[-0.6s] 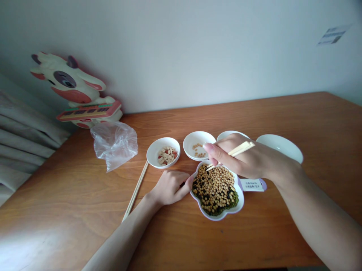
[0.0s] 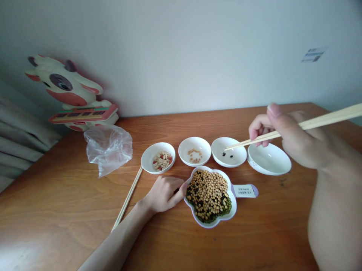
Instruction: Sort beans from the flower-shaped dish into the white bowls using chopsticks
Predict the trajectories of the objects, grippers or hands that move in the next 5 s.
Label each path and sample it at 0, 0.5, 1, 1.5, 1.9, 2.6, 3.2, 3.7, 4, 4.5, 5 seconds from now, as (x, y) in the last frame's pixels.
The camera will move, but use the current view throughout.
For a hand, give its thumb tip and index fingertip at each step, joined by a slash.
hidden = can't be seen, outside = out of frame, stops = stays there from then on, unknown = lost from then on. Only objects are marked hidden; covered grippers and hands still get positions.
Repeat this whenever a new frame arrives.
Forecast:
pair of wooden chopsticks: (283, 132) (262, 171) (256, 180) (253, 179) (253, 178) (253, 175) (251, 170) (249, 183) (243, 188) (239, 183) (248, 182)
right hand: (274, 108)/(258, 141) (268, 152)/(245, 175) (257, 168)/(241, 183) (249, 165)/(237, 184) (254, 163)/(239, 184) (256, 158)/(241, 181) (245, 161)/(243, 172) (239, 168)/(230, 186) (236, 169)/(223, 190) (236, 164)/(221, 187) (252, 161)/(230, 183)

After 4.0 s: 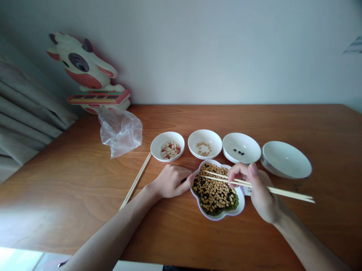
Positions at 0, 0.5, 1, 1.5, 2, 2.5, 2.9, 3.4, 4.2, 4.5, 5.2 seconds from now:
pair of wooden chopsticks: (256, 187) (252, 182) (263, 182) (254, 181) (251, 183) (261, 183) (255, 183) (297, 182) (301, 169) (268, 200) (260, 199)
right hand: (251, 166)/(233, 186) (251, 162)/(231, 183) (271, 160)/(241, 181) (263, 160)/(233, 182) (254, 163)/(229, 184) (269, 161)/(239, 184) (258, 164)/(235, 187) (345, 172)/(274, 181) (307, 149)/(285, 165) (274, 182)/(245, 200) (259, 180)/(234, 200)

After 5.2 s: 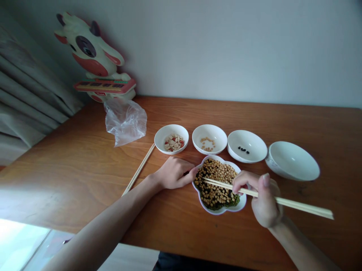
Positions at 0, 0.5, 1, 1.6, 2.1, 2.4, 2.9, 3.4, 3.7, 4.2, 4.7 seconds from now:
pair of wooden chopsticks: (263, 196) (271, 189) (270, 194) (273, 196) (295, 168) (289, 169) (296, 189) (280, 213) (278, 212) (283, 220) (273, 240)
right hand: (264, 177)/(235, 195) (284, 172)/(247, 191) (277, 175)/(243, 196) (278, 174)/(246, 197) (308, 148)/(278, 165) (289, 150)/(272, 168) (308, 173)/(273, 183) (305, 209)/(256, 202) (295, 204)/(253, 199) (289, 204)/(260, 203) (298, 241)/(252, 219)

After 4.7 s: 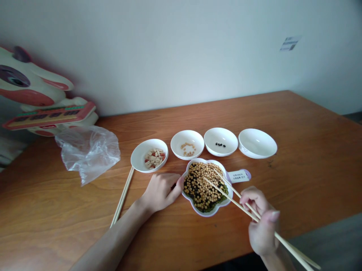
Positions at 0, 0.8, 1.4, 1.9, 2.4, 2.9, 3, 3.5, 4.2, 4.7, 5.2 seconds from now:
pair of wooden chopsticks: (260, 220) (249, 205) (246, 192) (252, 201) (239, 202) (243, 201) (248, 202) (235, 189) (248, 189) (256, 206) (250, 203)
right hand: (276, 213)/(242, 207) (247, 188)/(234, 200) (256, 179)/(239, 192) (274, 190)/(240, 196) (248, 190)/(223, 193) (255, 188)/(227, 192) (266, 190)/(230, 192) (245, 174)/(218, 185) (252, 168)/(226, 182) (275, 196)/(236, 198) (269, 193)/(231, 196)

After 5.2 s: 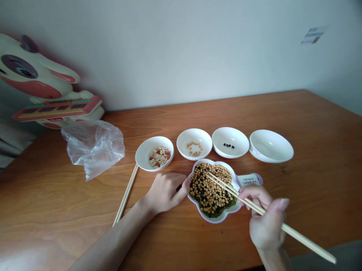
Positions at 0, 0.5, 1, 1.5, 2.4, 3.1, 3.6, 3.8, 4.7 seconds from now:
pair of wooden chopsticks: (263, 212) (259, 210) (282, 203) (270, 199) (270, 148) (268, 162) (265, 165) (268, 167) (258, 172)
right hand: (288, 204)/(241, 202) (245, 192)/(237, 200) (269, 180)/(261, 199) (257, 190)/(239, 174) (255, 137)/(263, 161) (244, 153)/(237, 162) (249, 151)/(238, 173) (252, 153)/(236, 173) (247, 156)/(228, 175)

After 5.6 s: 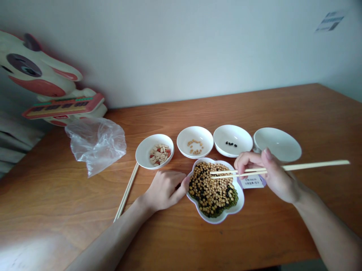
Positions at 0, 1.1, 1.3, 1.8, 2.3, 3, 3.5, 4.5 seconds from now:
pair of wooden chopsticks: (274, 169) (268, 164) (267, 167) (277, 172) (283, 171) (282, 171) (276, 169) (280, 170)
right hand: (265, 149)/(242, 178) (247, 155)/(243, 170) (246, 157)/(238, 170) (249, 158)/(241, 175) (263, 157)/(244, 176) (262, 155)/(245, 177) (253, 154)/(241, 175) (268, 153)/(243, 174)

